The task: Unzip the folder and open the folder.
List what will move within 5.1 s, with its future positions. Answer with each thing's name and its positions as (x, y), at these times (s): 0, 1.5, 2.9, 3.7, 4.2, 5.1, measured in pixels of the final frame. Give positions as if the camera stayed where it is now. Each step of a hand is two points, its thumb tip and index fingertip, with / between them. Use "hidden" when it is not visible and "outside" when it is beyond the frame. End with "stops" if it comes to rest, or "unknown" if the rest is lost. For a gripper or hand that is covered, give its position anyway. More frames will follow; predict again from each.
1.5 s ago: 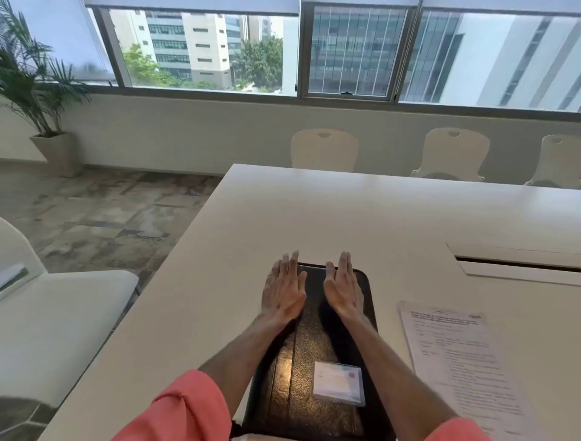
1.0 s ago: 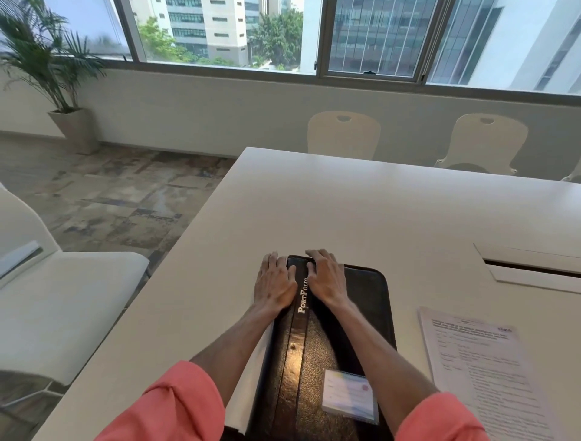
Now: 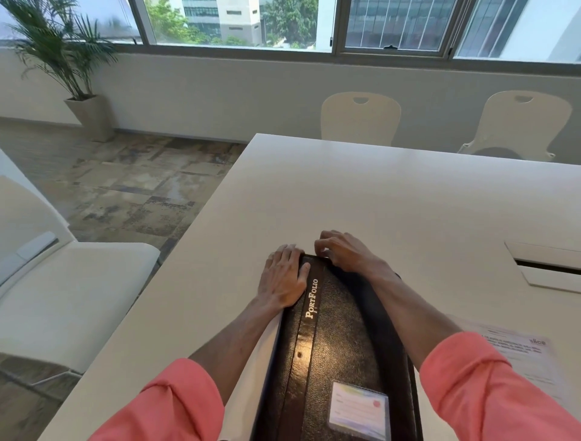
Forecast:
black zippered portfolio folder: (338, 346) (338, 362) (347, 361) (349, 372) (347, 381) (344, 377)
left hand: (307, 264)/(301, 252) (338, 308)/(329, 275) (342, 315)/(318, 281) (310, 366)/(313, 331) (310, 375)/(311, 336) (311, 374)/(308, 332)
right hand: (323, 252)/(321, 255) (424, 322)/(421, 319) (433, 422)/(434, 422) outside outside outside

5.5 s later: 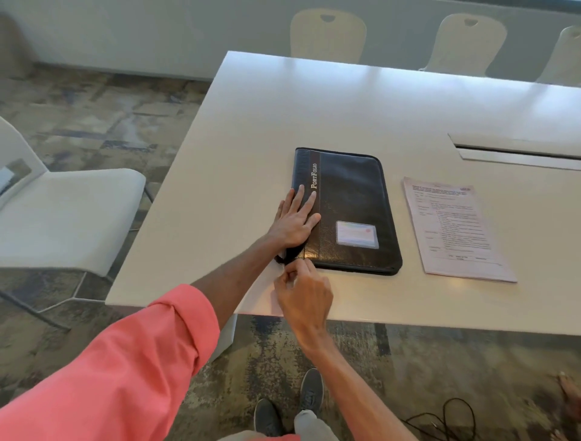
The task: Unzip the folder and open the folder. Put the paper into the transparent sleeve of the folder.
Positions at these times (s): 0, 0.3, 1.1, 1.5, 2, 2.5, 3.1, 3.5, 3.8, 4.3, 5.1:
black zippered portfolio folder: (343, 207) (344, 209) (349, 208) (360, 201) (339, 202) (308, 203) (293, 210) stops
left hand: (317, 214)/(311, 192) (317, 214)/(311, 192) (328, 215)/(322, 192) (337, 201)/(330, 177) (356, 109)/(337, 83) (234, 147)/(235, 119) (240, 185)/(204, 173) (237, 187)/(203, 177) (255, 177)/(221, 160) (369, 183)/(348, 160) (429, 204)/(413, 182)
right hand: (283, 276)/(286, 273) (276, 276)/(280, 272) (394, 232)/(410, 228) (407, 205)/(406, 211) (357, 146)/(339, 139) (253, 201)/(243, 174) (304, 214)/(304, 193) (304, 217)/(306, 196) (316, 212)/(316, 193) (398, 202)/(399, 187) (483, 214)/(493, 215)

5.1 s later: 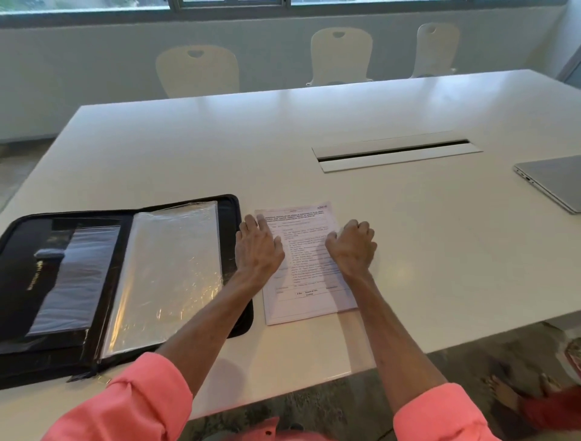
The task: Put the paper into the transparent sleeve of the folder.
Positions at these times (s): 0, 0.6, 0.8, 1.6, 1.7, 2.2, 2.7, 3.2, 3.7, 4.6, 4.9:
printed paper sheets: (304, 261) (306, 256) (308, 258) (312, 179) (313, 189) (289, 179) (191, 196) (199, 135) (190, 140) (167, 123) (165, 131)
left hand: (278, 237)/(258, 216) (277, 235)/(255, 221) (278, 236)/(258, 224) (275, 177)/(274, 166) (280, 192)/(280, 181) (254, 181)/(265, 172) (165, 189)/(176, 180) (145, 213)/(151, 205) (170, 224)/(167, 204) (172, 214)/(178, 208) (168, 212)/(171, 209)
right hand: (335, 233)/(349, 230) (328, 231)/(335, 229) (333, 229)/(337, 225) (347, 179)/(346, 175) (341, 195)/(340, 189) (324, 190)/(318, 180) (231, 190)/(229, 186) (234, 153)/(232, 147) (223, 158)/(221, 150) (202, 144)/(200, 144) (201, 148)/(198, 147)

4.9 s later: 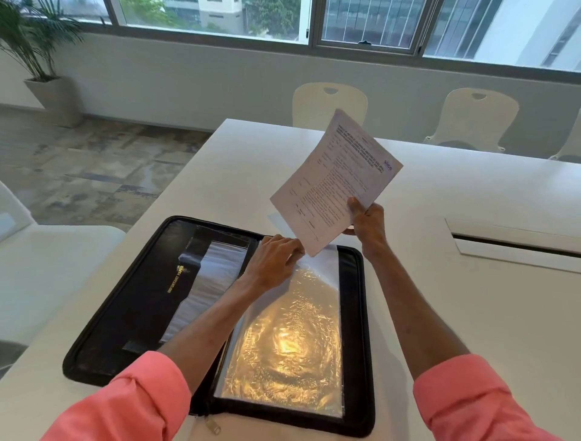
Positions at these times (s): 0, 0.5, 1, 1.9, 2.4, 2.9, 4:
printed paper sheets: (337, 183) (333, 193) (326, 201) (321, 204) (325, 205) (327, 203) (318, 215)
left hand: (297, 252)/(300, 249) (282, 244)/(283, 239) (271, 240)/(271, 239) (262, 237)/(263, 233) (273, 244)/(275, 239) (264, 239)/(271, 242) (308, 253)/(306, 249)
right hand: (351, 200)/(347, 198) (351, 204)/(346, 204) (346, 207)/(341, 206) (340, 206)/(334, 205) (343, 208)/(337, 206) (345, 207)/(340, 206) (338, 213)/(333, 209)

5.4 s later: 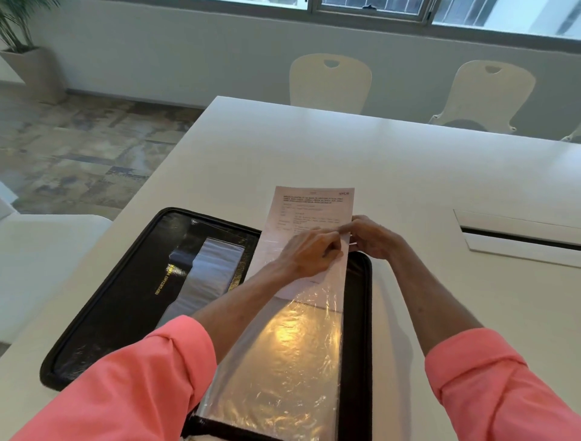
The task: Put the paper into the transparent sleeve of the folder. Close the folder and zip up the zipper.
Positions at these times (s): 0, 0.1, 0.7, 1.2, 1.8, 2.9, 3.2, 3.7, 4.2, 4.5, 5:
black zippered portfolio folder: (222, 318) (223, 317) (223, 317) (220, 318) (221, 322) (222, 319) (223, 317) (222, 320) (222, 320) (224, 319) (204, 333)
printed paper sheets: (304, 241) (305, 244) (300, 252) (299, 277) (289, 318) (284, 341) stops
left hand: (338, 250)/(335, 249) (337, 250)/(331, 248) (290, 244)/(291, 244) (292, 248)/(293, 246) (294, 245)/(292, 240) (294, 245)/(292, 242) (292, 244)/(288, 241) (284, 243)/(284, 232) (202, 272)/(201, 247) (122, 284)/(118, 262) (87, 277)/(98, 258)
right hand: (333, 233)/(330, 226) (333, 233)/(330, 227) (339, 216)/(335, 207) (330, 216)/(326, 212) (324, 246)/(317, 244) (314, 262)/(316, 265) (330, 248)/(345, 253) (345, 248)/(344, 245) (242, 279)/(248, 253) (156, 298)/(166, 264) (113, 292)/(150, 260)

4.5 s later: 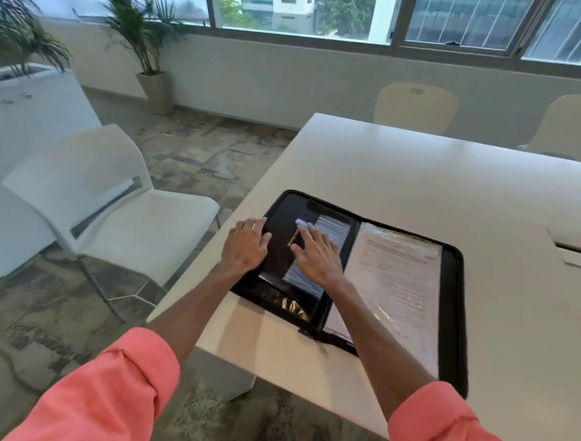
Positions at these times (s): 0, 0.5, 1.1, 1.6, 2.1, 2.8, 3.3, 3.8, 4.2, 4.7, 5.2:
black zippered portfolio folder: (338, 273) (334, 272) (357, 282) (412, 287) (407, 292) (408, 276) stops
left hand: (267, 233)/(262, 218) (253, 220)/(256, 211) (339, 201)/(348, 181) (412, 275)/(413, 248) (408, 289)/(408, 264) (381, 285)/(388, 267) (325, 307)/(338, 302) (320, 325)/(323, 320) (316, 318)/(320, 314) (351, 318)/(358, 291) (389, 331)/(397, 301)
right hand: (294, 244)/(299, 224) (275, 230)/(292, 217) (357, 182)/(343, 194) (460, 257)/(453, 269) (444, 294)/(465, 282) (409, 288)/(424, 269) (335, 324)/(342, 323) (332, 334)/(337, 340) (353, 337)/(356, 344) (392, 348)/(394, 356) (404, 352)/(409, 360)

